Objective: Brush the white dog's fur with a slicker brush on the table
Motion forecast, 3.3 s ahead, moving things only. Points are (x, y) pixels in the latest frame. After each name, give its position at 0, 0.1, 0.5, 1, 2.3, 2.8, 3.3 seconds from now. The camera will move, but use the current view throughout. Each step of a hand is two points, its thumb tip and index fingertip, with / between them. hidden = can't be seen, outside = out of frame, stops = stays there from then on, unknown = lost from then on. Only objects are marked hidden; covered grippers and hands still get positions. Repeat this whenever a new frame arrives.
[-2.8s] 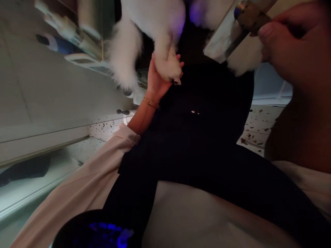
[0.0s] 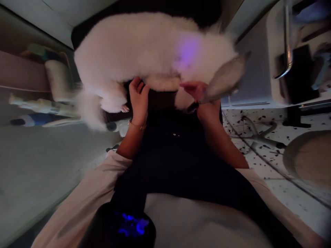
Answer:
slicker brush: (223, 79) (211, 65) (182, 58) (195, 48) (187, 65) (161, 75) (163, 119)
fluffy white dog: (153, 52) (154, 50) (152, 46) (148, 34) (142, 55) (137, 53) (132, 50)
left hand: (148, 79)/(141, 77) (151, 83)/(149, 79) (163, 72)/(152, 68) (151, 54)/(156, 64) (140, 76)/(158, 77) unknown
right hand: (196, 82)/(191, 97) (185, 76)/(185, 89) (169, 71)/(171, 76) (184, 47)/(176, 60) (186, 68)/(186, 85) (157, 81)/(162, 99) (163, 124)/(172, 134)

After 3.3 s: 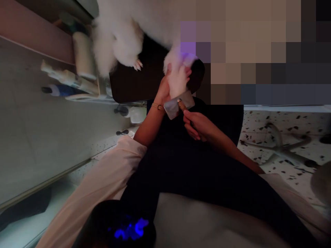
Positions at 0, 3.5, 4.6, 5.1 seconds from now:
slicker brush: (180, 105) (283, 112) (260, 99) (226, 80)
fluffy white dog: (160, 21) (196, 5) (194, 12) (189, 7)
right hand: (180, 110)/(186, 123) (264, 119)/(254, 138) (247, 108)/(245, 125) (215, 98)/(227, 105)

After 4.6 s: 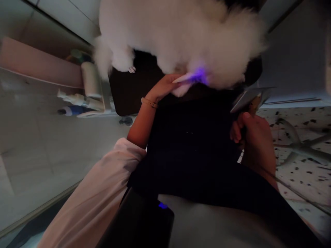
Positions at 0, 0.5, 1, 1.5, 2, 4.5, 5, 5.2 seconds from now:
slicker brush: (251, 102) (216, 87) (228, 83) (200, 91) (200, 91) (210, 56) (259, 45) (264, 49)
fluffy white dog: (178, 34) (174, 30) (170, 22) (166, 21) (165, 26) (166, 28) (167, 27) (169, 30)
left hand: (183, 85)/(189, 81) (180, 58)/(182, 63) (240, 24)/(216, 23) (231, 32)/(217, 29) (175, 71)/(180, 75) (195, 57)/(198, 58) (211, 62)/(211, 60) (203, 61)/(204, 58)
right hand: (239, 112)/(241, 128) (209, 104)/(221, 110) (228, 101)/(239, 101) (206, 71)/(193, 73) (220, 66)/(200, 68) (221, 43)/(229, 47) (284, 28)/(286, 42) unknown

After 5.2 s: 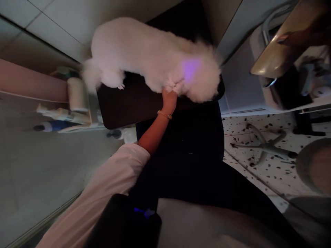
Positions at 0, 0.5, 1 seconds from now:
slicker brush: (221, 75) (231, 84) (203, 96)
left hand: (181, 81)/(182, 78) (186, 97)/(184, 100) (185, 113)/(189, 111)

